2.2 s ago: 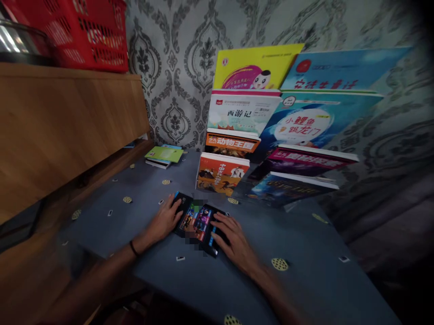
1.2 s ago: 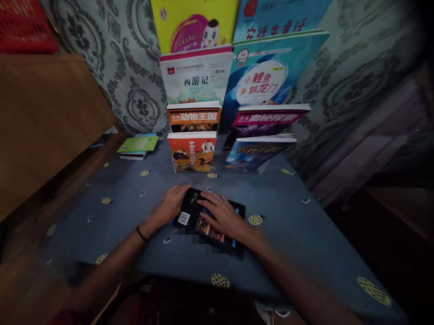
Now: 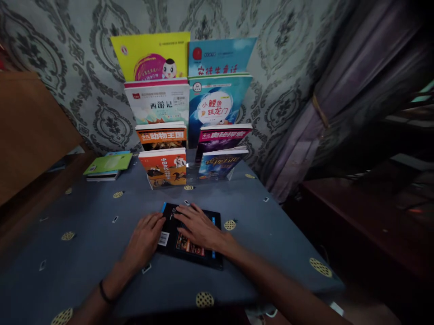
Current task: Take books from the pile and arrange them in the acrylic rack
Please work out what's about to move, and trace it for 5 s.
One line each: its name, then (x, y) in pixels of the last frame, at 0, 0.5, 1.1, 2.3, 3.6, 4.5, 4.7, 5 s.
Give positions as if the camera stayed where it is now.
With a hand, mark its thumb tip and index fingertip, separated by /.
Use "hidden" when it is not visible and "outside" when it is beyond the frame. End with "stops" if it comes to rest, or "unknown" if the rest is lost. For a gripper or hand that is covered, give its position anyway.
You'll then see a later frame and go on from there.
blue book with Earth cover: (190, 235) (190, 234) (189, 234) (190, 217) (201, 234) stops
left hand: (159, 227)/(167, 220) (159, 242)/(167, 236) (159, 242)/(166, 236) (169, 230)/(171, 229) (176, 218)/(172, 214) (172, 226)/(177, 212) stops
right hand: (178, 230)/(172, 218) (160, 227)/(154, 214) (178, 226)/(177, 207) (216, 205)/(200, 216) (212, 226)/(222, 229) (169, 230)/(168, 207) (171, 226)/(169, 207) (177, 224)/(176, 207)

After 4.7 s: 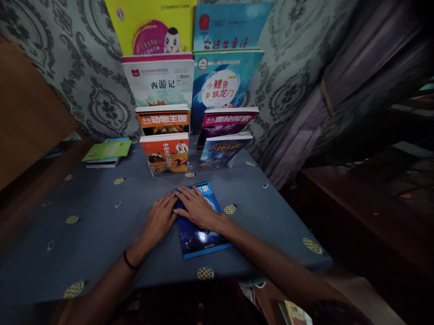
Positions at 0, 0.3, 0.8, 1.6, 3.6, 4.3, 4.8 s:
left hand: (174, 209)/(180, 197) (176, 209)/(179, 199) (177, 209)/(180, 199) (235, 246)/(243, 231) (191, 105)/(169, 101) (183, 203)/(180, 190) (186, 189)/(187, 191)
right hand: (173, 210)/(171, 193) (179, 209)/(178, 193) (202, 199)/(200, 189) (211, 187)/(203, 182) (215, 218)/(206, 202) (213, 221)/(205, 204) (210, 195)/(212, 179)

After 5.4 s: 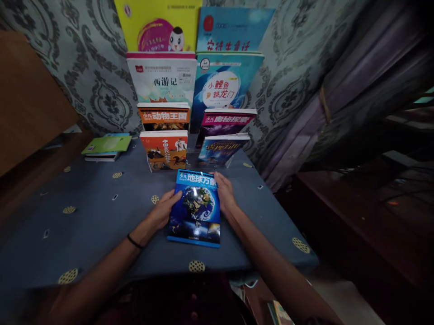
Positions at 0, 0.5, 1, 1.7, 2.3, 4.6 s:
blue book with Earth cover: (196, 207) (190, 205) (189, 204) (192, 203) (192, 207) (243, 83)
left hand: (185, 190)/(188, 190) (178, 186)/(180, 187) (175, 184)/(178, 185) (173, 183)/(177, 183) (178, 186)/(177, 181) unknown
right hand: (212, 171)/(209, 175) (202, 185)/(197, 185) (202, 186)/(196, 185) (203, 184)/(198, 186) (202, 185)/(198, 188) (264, 81)/(259, 94)

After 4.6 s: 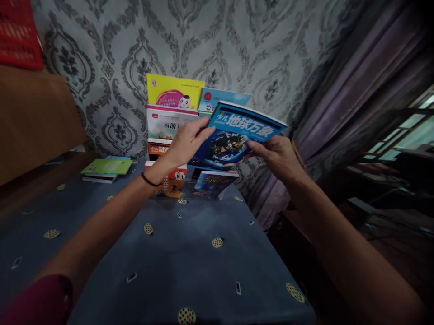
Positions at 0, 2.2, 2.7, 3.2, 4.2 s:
blue book with Earth cover: (232, 142) (217, 163) (218, 163) (215, 162) (220, 160)
right hand: (246, 143)/(243, 148) (229, 161)/(229, 157) (229, 161)/(229, 158) (227, 160)/(226, 155) (235, 169)/(232, 168)

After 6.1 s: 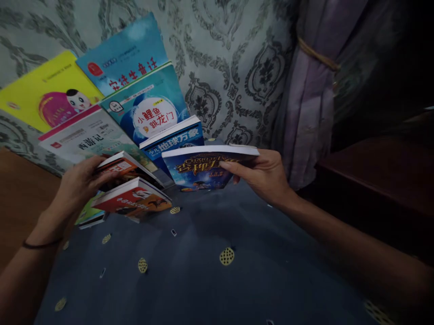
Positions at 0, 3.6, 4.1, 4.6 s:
dark blue book with gold title: (205, 169) (118, 180) hidden hidden
right hand: (218, 162)/(217, 158) (131, 176)/(139, 181) (155, 179)/(151, 180) (169, 194)/(163, 194)

